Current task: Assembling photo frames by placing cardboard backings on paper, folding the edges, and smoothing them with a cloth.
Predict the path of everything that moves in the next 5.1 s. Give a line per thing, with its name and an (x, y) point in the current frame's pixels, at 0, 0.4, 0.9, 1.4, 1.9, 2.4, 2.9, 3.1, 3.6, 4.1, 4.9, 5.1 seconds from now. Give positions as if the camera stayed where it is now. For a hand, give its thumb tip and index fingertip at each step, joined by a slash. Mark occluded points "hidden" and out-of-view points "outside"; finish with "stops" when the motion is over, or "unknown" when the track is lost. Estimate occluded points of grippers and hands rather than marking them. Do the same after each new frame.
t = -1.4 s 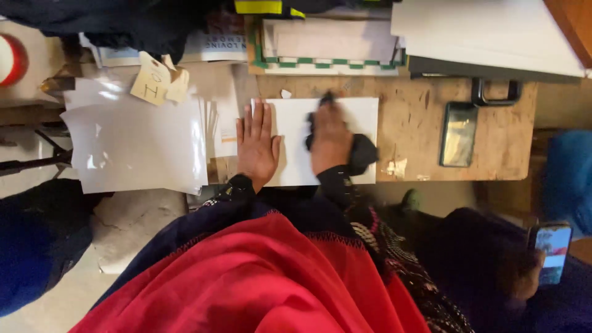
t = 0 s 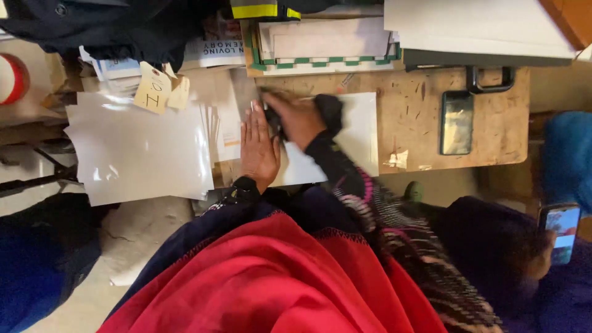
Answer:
black cloth: (313, 113) (310, 104) (330, 106) (370, 118) (360, 143) (350, 131) (316, 152) (298, 178) (301, 170) (397, 171) (391, 138) (321, 131)
left hand: (276, 136)/(259, 109) (274, 134)/(257, 106) (274, 134)/(257, 105) (268, 147)/(251, 104) (264, 171)/(255, 105) (263, 170)/(255, 104) (238, 141)/(253, 106) (253, 147)/(252, 105) (260, 176)/(259, 109) (263, 188)/(260, 111) stops
right hand: (284, 108)/(268, 92) (273, 100)/(256, 88) (296, 104)/(285, 88) (373, 121)/(383, 98) (322, 136)/(318, 120) (317, 126)/(308, 114) (282, 158)/(270, 142) (262, 207)/(252, 193) (285, 162)/(277, 145) (393, 175)/(389, 156) (380, 131)/(378, 115) (292, 137)/(282, 117)

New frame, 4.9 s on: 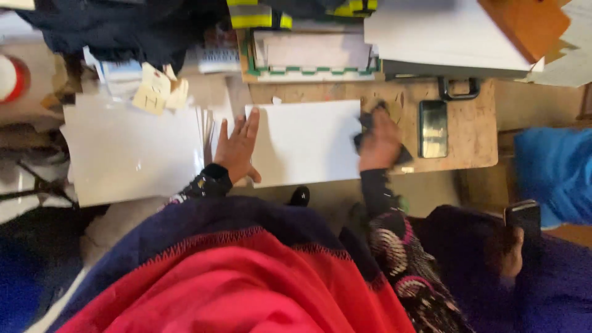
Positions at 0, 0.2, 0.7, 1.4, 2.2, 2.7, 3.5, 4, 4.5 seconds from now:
black cloth: (377, 137) (312, 134) (394, 124) (402, 130) stops
white paper-covered board: (304, 142) (304, 142) (304, 142) (311, 140) (318, 143) (352, 133) (310, 98) (318, 150) hidden
white-edged brown cardboard panel: hidden hidden hidden hidden (256, 147) (195, 163) (310, 140) (321, 159) (313, 139)
left hand: (261, 187)/(257, 113) (261, 184)/(259, 111) (263, 189)/(256, 121) (254, 174)/(251, 149) (258, 152)/(247, 161) (154, 199)/(138, 191) (261, 154)/(232, 139) (282, 174)/(255, 155) (282, 141)/(246, 130)
right hand: (367, 132)/(364, 117) (286, 140)/(276, 121) (401, 116)/(400, 108) (352, 144)/(369, 132) (369, 146)/(374, 139) (403, 140)/(404, 129) (348, 152)/(360, 126) (342, 166)/(359, 142) (337, 131)/(356, 124)

